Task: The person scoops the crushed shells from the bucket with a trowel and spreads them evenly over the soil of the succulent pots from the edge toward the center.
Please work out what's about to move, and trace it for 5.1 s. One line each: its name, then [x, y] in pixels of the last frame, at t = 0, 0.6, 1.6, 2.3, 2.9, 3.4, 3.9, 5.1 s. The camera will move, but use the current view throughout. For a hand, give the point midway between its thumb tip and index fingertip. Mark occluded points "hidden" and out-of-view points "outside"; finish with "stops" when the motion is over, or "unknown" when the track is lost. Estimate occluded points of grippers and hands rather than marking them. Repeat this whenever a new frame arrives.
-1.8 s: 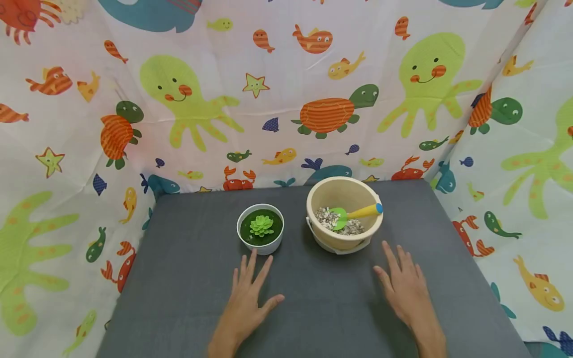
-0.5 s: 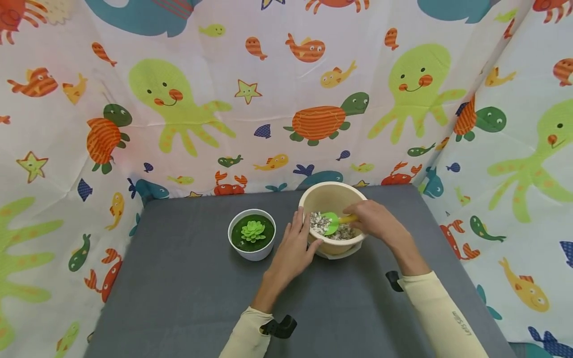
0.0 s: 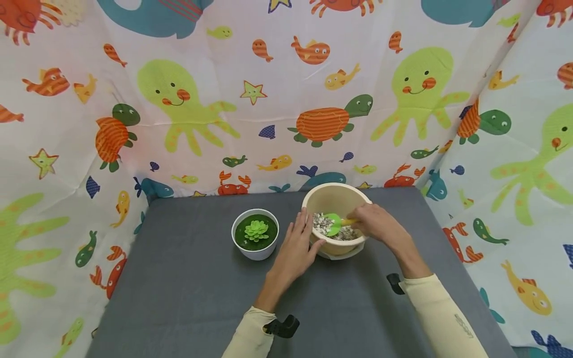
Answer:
green toy trowel with yellow handle: [342, 222] [349, 214] [337, 203] [285, 212] [265, 218] [263, 214] [261, 213] [319, 195]
left hand: [320, 227] [319, 227] [277, 229] [243, 237] [249, 234] [249, 235] [249, 235] [251, 244]
right hand: [349, 224] [359, 220] [348, 209] [296, 215] [274, 220] [271, 212] [270, 208] [329, 202]

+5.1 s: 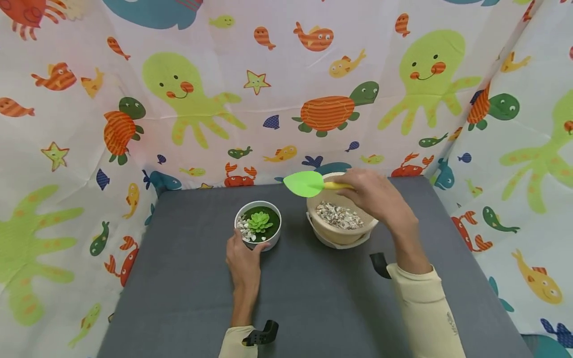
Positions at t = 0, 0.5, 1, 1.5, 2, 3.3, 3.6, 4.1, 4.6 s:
green toy trowel with yellow handle: [323, 185] [365, 196] [357, 209] [352, 212] [348, 214] [369, 206] [351, 205] [294, 210] [271, 207]
left hand: [257, 235] [263, 234] [316, 212] unknown
right hand: [333, 192] [374, 201] [368, 207] [362, 213] [358, 213] [383, 208] [363, 208] [306, 208] [280, 206]

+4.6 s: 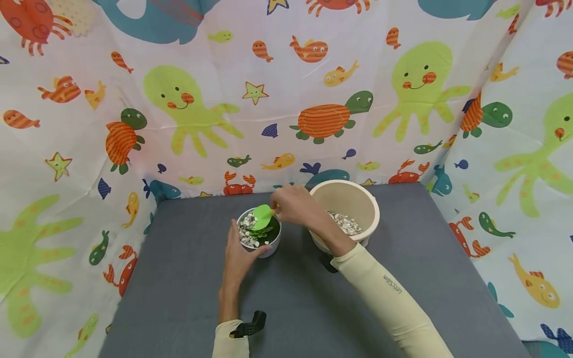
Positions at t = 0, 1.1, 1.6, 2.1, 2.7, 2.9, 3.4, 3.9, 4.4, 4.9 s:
green toy trowel with yellow handle: [269, 213] [285, 195] [358, 193] [362, 205] [350, 212] [347, 215] [346, 216] [346, 215] [353, 210] [360, 208]
left hand: [253, 231] [255, 237] [263, 243] [296, 220] [322, 224] stops
right hand: [278, 212] [297, 196] [367, 198] [372, 207] [358, 215] [356, 218] [354, 215] [358, 213] [367, 209] [376, 208]

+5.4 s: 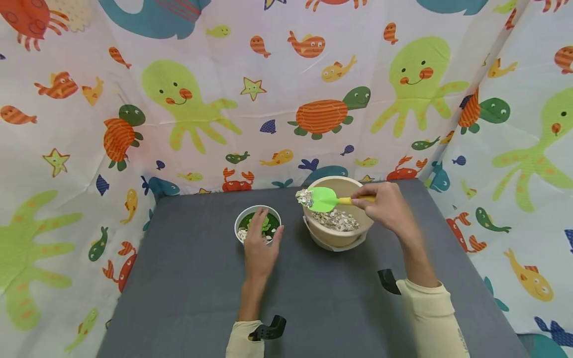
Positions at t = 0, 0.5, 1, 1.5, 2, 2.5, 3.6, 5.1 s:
green toy trowel with yellow handle: [338, 201] [298, 206] [274, 212] [267, 209] [275, 201] [340, 184] [348, 210] [354, 207]
left hand: [277, 218] [252, 228] [254, 231] [254, 232] [252, 233] [256, 236] [324, 217] [323, 218]
right hand: [353, 200] [312, 203] [283, 209] [276, 209] [286, 202] [351, 188] [358, 210] [368, 203]

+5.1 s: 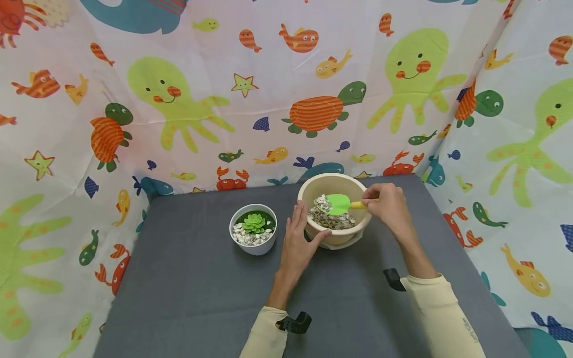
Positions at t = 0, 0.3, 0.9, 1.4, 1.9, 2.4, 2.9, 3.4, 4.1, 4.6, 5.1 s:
green toy trowel with yellow handle: [350, 205] [354, 203] [334, 199] [290, 204] [264, 212] [261, 206] [269, 195] [331, 177] [343, 207] [337, 208] [336, 213]
left hand: [319, 217] [317, 218] [274, 218] [242, 229] [249, 229] [250, 232] [249, 238] [253, 238] [312, 214] stops
right hand: [364, 201] [369, 199] [351, 195] [304, 198] [273, 204] [271, 199] [280, 193] [349, 179] [352, 203] [349, 209] [344, 210]

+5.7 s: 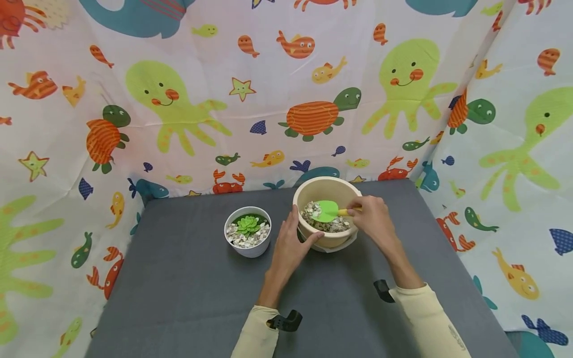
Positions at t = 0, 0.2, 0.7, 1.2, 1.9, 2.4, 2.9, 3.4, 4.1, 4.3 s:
green toy trowel with yellow handle: [338, 212] [340, 211] [346, 206] [314, 202] [265, 210] [256, 211] [261, 203] [331, 189] [338, 209] [337, 210]
left hand: [309, 219] [310, 219] [309, 219] [270, 214] [244, 232] [244, 233] [244, 235] [251, 249] [304, 215] [313, 217]
right hand: [349, 210] [353, 209] [359, 204] [330, 199] [275, 205] [265, 204] [272, 199] [341, 191] [345, 207] [343, 208]

